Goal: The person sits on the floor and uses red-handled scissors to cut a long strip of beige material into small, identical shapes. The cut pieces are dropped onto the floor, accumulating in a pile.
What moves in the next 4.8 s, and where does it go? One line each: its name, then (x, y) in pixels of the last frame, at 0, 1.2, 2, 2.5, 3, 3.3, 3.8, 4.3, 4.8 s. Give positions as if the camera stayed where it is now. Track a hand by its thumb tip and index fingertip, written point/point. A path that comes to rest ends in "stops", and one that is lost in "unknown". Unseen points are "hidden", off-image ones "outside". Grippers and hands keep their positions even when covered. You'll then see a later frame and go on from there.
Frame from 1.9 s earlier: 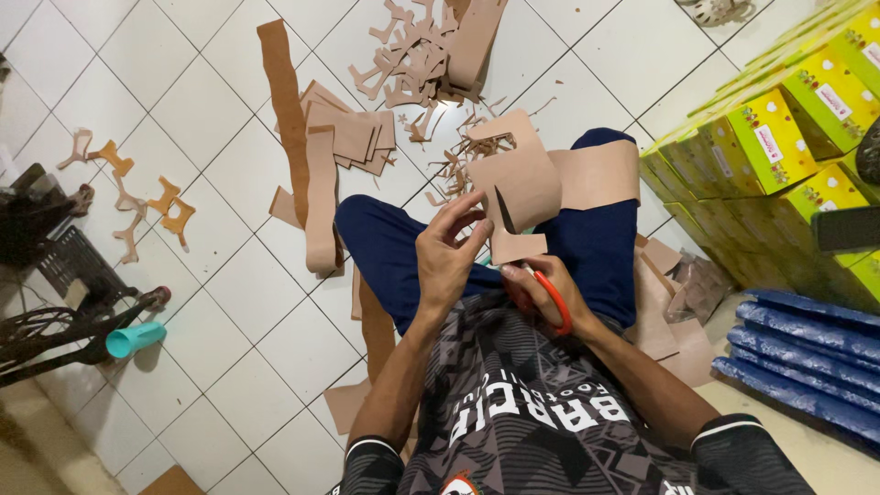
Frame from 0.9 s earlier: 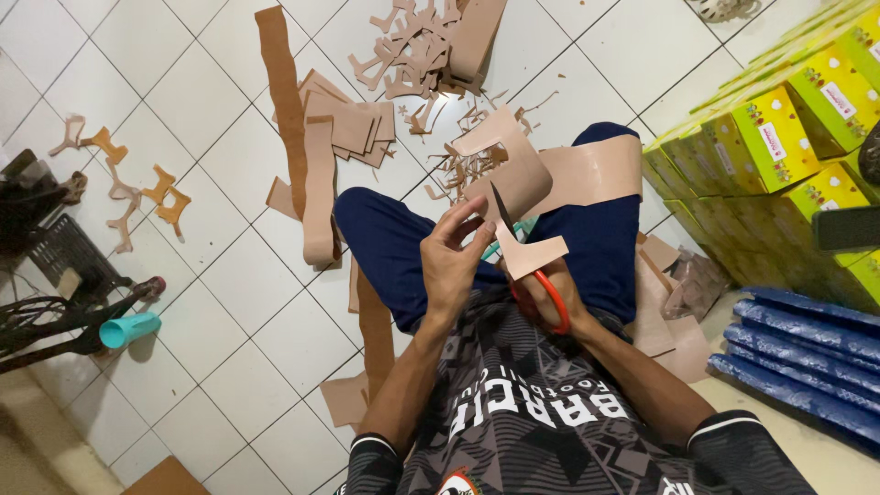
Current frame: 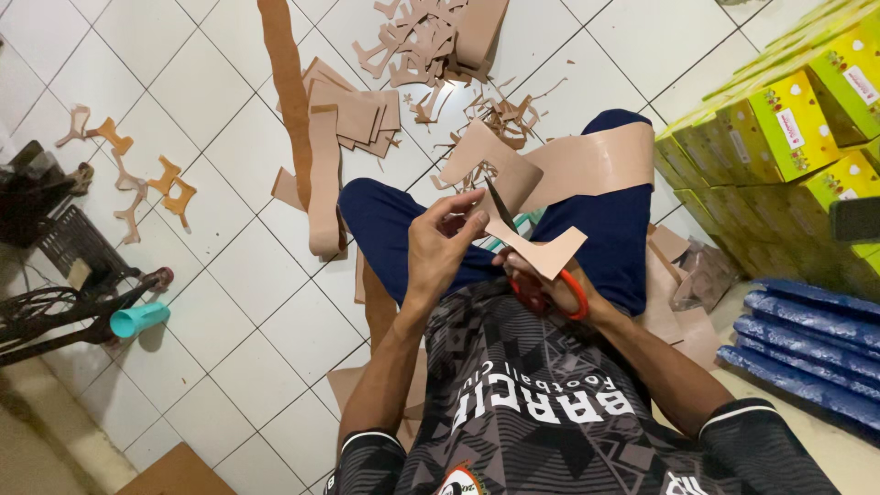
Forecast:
red-handled scissors: (533, 271) (519, 264) (508, 258) (504, 234) (505, 224) (501, 231) (514, 228) (515, 240) (515, 228)
beige U-shaped cutout: hidden hidden hidden hidden hidden hidden (425, 218) (440, 224) (468, 253)
left hand: (486, 216)/(482, 191) (494, 230)/(482, 207) (446, 207)/(451, 189) (435, 204)/(436, 186) (444, 190)/(441, 187) (442, 194)/(437, 190) (437, 198)/(434, 193) (461, 206)/(458, 201) (469, 197)/(472, 193)
right hand: (513, 259)/(498, 259) (508, 263)/(504, 284) (500, 257)/(491, 272) (495, 237)/(496, 257) (501, 224)/(485, 239) (499, 228)/(488, 255) (504, 232)/(500, 246) (500, 248)/(491, 242) (514, 231)/(502, 250)

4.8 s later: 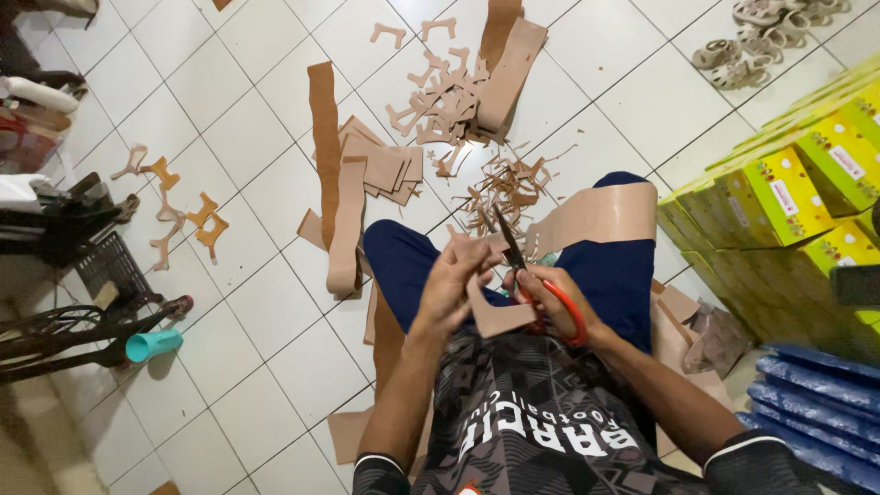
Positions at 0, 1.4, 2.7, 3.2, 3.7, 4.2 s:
red-handled scissors: (524, 272) (540, 277) (548, 274) (548, 273) (546, 283) (542, 281)
beige U-shaped cutout: (478, 293) (456, 219) (491, 250) (488, 251) (468, 226) (478, 216)
left hand: (482, 240)/(485, 238) (494, 221)/(479, 185) (515, 240)/(508, 228) (514, 248)/(509, 230) (499, 239)/(496, 218) (503, 245)/(490, 226)
right hand: (523, 274)/(511, 292) (526, 278)/(518, 274) (531, 275)/(530, 289) (532, 271)/(530, 287) (528, 284)/(522, 288) (526, 281)/(514, 284)

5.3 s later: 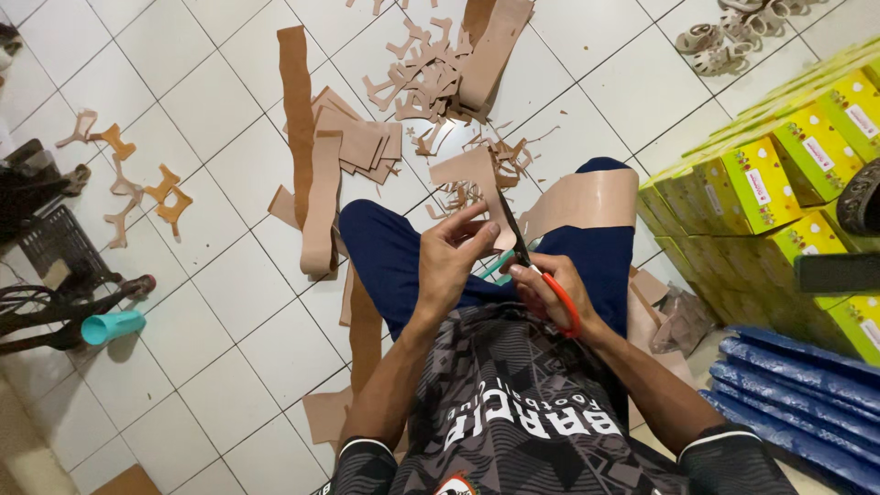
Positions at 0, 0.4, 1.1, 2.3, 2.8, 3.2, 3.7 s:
red-handled scissors: (532, 268) (525, 271) (527, 274) (529, 262) (532, 265) (518, 257) (520, 261)
beige U-shaped cutout: (490, 193) (486, 205) (494, 232) (511, 262) (481, 262) (459, 242) (441, 229)
left hand: (493, 228)/(487, 204) (486, 216)/(475, 189) (484, 221)/(453, 179) (502, 239)/(490, 203) (484, 237)/(467, 190) (485, 225)/(459, 194) (472, 217)/(467, 196)
right hand: (516, 269)/(505, 277) (512, 274)/(506, 289) (513, 278)/(511, 295) (518, 261)/(505, 256) (515, 267)/(508, 276) (503, 257)/(499, 269) (499, 263)/(490, 250)

